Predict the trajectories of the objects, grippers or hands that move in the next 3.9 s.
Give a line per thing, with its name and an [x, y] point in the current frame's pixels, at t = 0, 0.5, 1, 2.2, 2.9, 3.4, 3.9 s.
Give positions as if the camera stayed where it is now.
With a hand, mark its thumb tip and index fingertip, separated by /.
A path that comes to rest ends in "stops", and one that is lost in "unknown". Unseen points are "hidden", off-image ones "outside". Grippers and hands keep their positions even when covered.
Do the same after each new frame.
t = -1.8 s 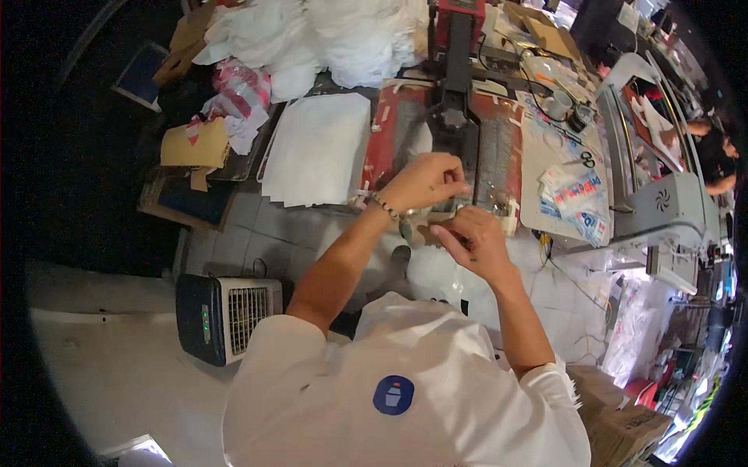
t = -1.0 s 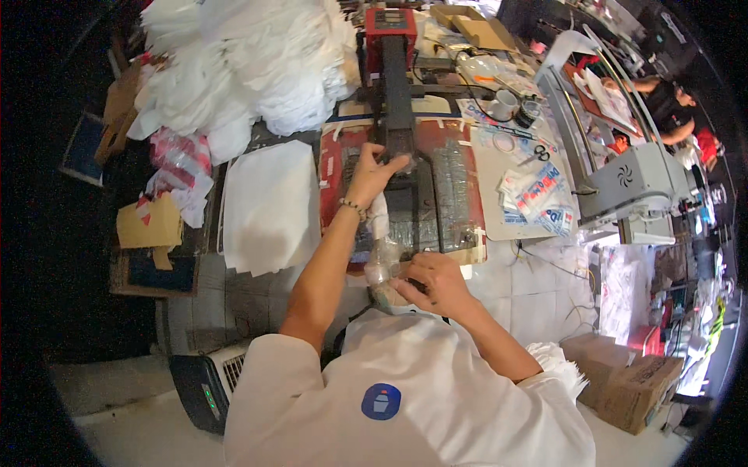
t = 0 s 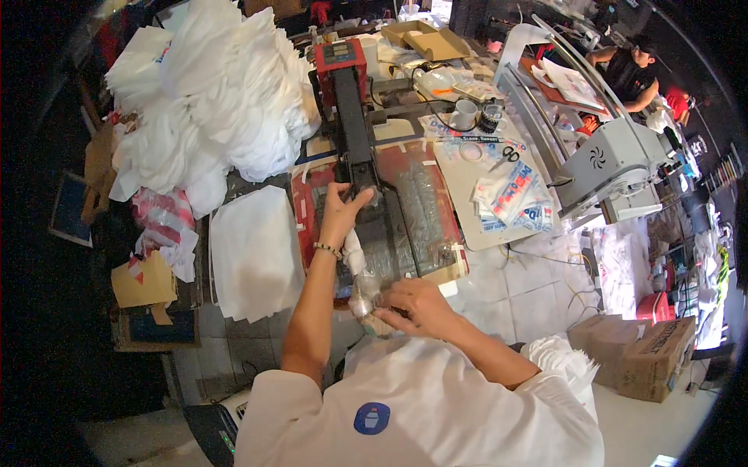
heat press upper platen with handle: [376, 219] [376, 219] [378, 220] [377, 217] [383, 202] [366, 150] [346, 93]
left hand: [372, 190]/[351, 188] [371, 190]/[350, 187] [370, 190]/[350, 187] [369, 188]/[348, 185] [362, 146]/[344, 144] [342, 267]/[344, 267] [341, 220]/[335, 213]
right hand: [382, 311]/[395, 306] [381, 311]/[396, 307] [381, 311]/[398, 308] [381, 310]/[389, 304] [355, 322]/[402, 284] unknown

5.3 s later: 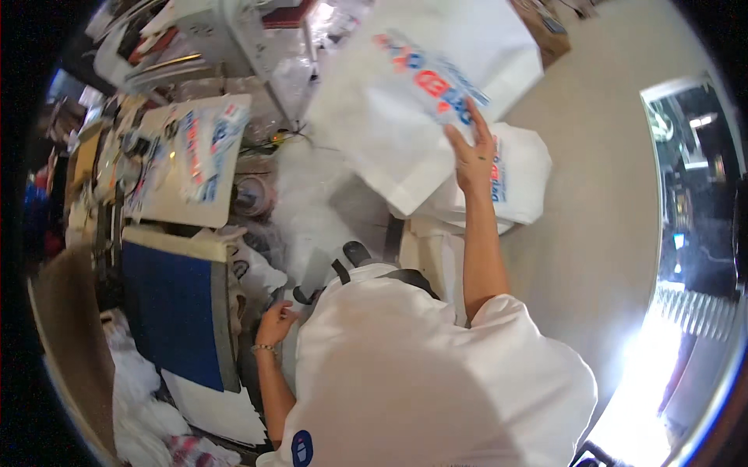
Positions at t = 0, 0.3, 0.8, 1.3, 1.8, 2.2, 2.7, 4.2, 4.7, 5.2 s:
white tote bag: [427, 93] [498, 157] [494, 166] [480, 173] stops
white tote bag: [216, 409] [216, 409] [216, 409] [216, 409] [223, 393] [212, 405] [200, 458] [160, 338] stops
logo transfer film: hidden hidden hidden hidden [216, 127] [225, 123] [225, 120] [174, 310] [177, 309] hidden
left hand: [297, 313]/[290, 304] [289, 297]/[283, 289] [300, 319]/[293, 310] [224, 400]/[230, 404] [228, 407]/[232, 426] [213, 426]/[213, 432] outside [119, 390]/[95, 376] unknown
right hand: [445, 126]/[468, 98] [495, 174]/[513, 175] [475, 147]/[491, 145] [304, 124]/[307, 116] [222, 139]/[237, 104] [225, 118]/[244, 106] [237, 115]/[243, 106] [192, 343]/[185, 338] [189, 321]/[171, 304] [229, 331]/[232, 319]

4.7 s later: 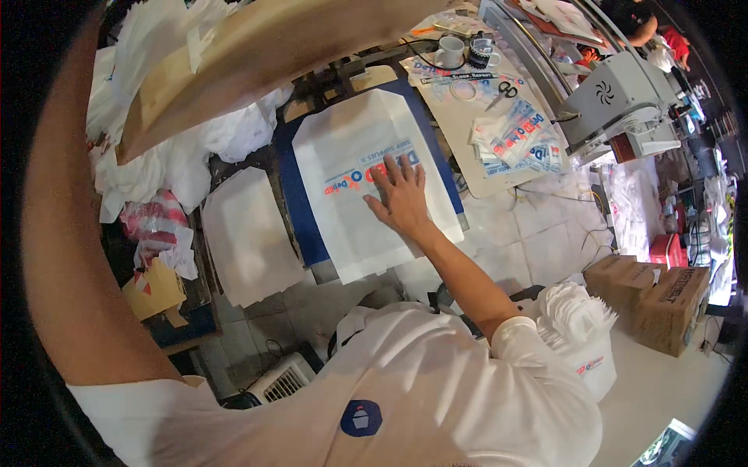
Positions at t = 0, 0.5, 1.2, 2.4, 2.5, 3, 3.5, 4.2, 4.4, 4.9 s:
heat press upper platen with handle: hidden hidden [369, 174] [366, 180] [366, 180] [355, 168] [365, 163] [358, 157] stops
right hand: [371, 195]/[378, 167] [400, 252]/[409, 248] [475, 309]/[479, 304] [455, 276]/[459, 279] [463, 265]/[468, 269] [431, 210]/[443, 205] [369, 281]/[377, 268] [359, 272]/[368, 260] stops

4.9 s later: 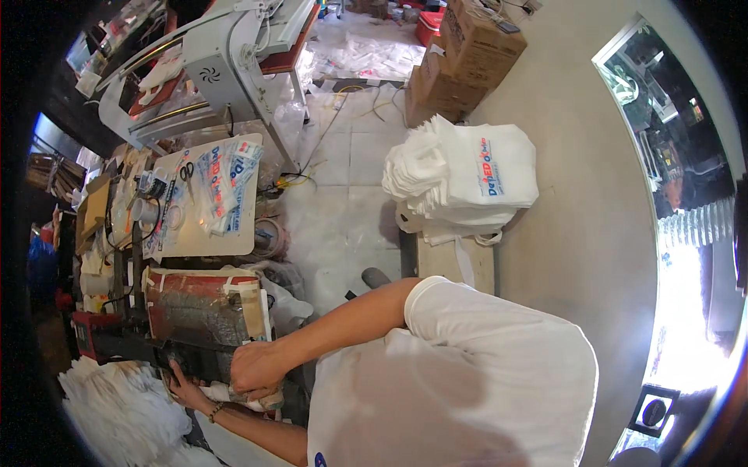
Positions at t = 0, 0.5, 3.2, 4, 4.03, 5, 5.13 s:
heat press upper platen with handle: [205, 329] [206, 329] hidden [98, 376] stops
white tote bag: hidden hidden [215, 335] [215, 335] [216, 334] [481, 153] [486, 161]
left hand: [169, 359]/[174, 364] [169, 360]/[169, 369] [209, 367]/[203, 371] [321, 351]/[315, 349] [324, 354]/[318, 351] [318, 321]/[310, 314] [324, 318]/[315, 312]
right hand: [259, 394]/[253, 383] [269, 409]/[269, 383] unknown

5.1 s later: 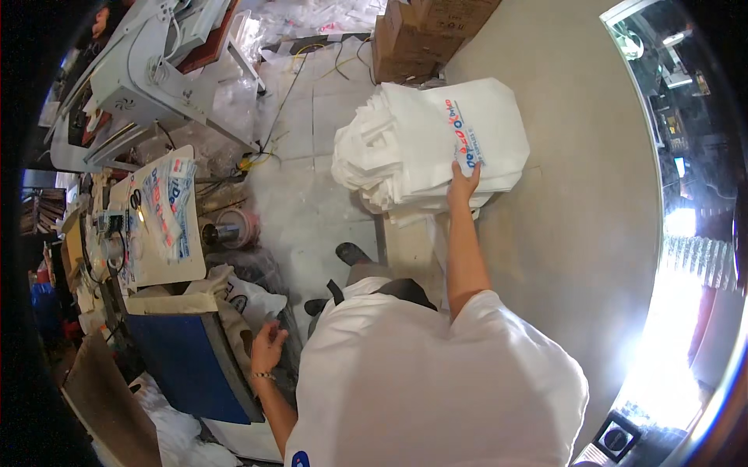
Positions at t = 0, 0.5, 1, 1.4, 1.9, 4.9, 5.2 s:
heat press upper platen with handle: [111, 403] [111, 403] [111, 403] [111, 403] [111, 403] hidden [198, 360]
white tote bag: [453, 132] [453, 140] [431, 124] stops
white tote bag: [243, 440] [243, 440] [243, 440] [254, 441] [253, 434] [229, 366] hidden
logo transfer film: hidden hidden [158, 226] [166, 208] [164, 210] hidden hidden
left hand: [284, 330]/[277, 322] [286, 343]/[277, 335] [259, 428]/[263, 432] [277, 441]/[288, 455] [281, 442]/[286, 452] unknown
right hand: [451, 158]/[475, 157] [435, 143]/[451, 131] [193, 208]/[185, 197] [191, 203]/[179, 196] [190, 204]/[177, 200] [238, 352]/[240, 341] [290, 309]/[293, 300]

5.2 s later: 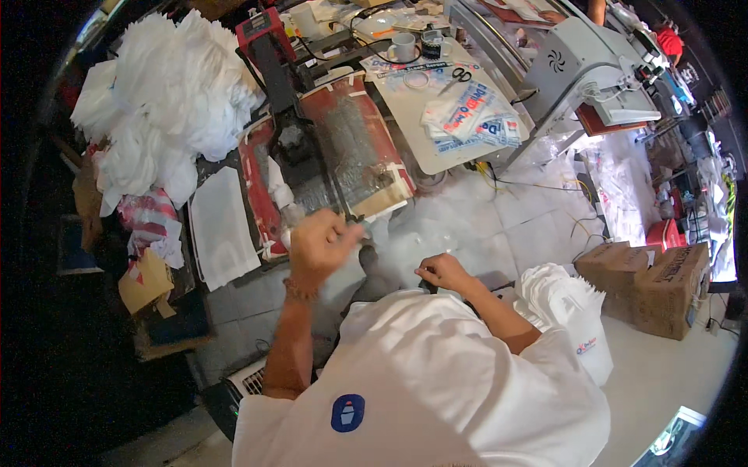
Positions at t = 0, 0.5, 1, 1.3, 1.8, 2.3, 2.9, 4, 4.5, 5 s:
heat press upper platen with handle: [321, 163] [324, 164] [326, 166] [331, 158] [326, 155] [327, 155] [330, 152] [327, 149] [329, 161] [327, 163]
left hand: [362, 228]/[340, 230] [356, 214]/[333, 222] [355, 211]/[334, 223] [355, 217]/[334, 228] [359, 223]/[338, 233] [359, 224]/[339, 234] [360, 223]/[338, 231] [294, 151]/[278, 142] [298, 134]/[283, 138] [299, 134]/[284, 138]
right hand: [417, 269]/[422, 269] [427, 273]/[428, 270] [452, 179]/[455, 180] [473, 108]/[493, 125] [459, 118]/[497, 123] [461, 125]/[478, 135] [479, 130]/[505, 146] [315, 228]/[325, 202] [315, 271]/[334, 240] [314, 268]/[333, 239]

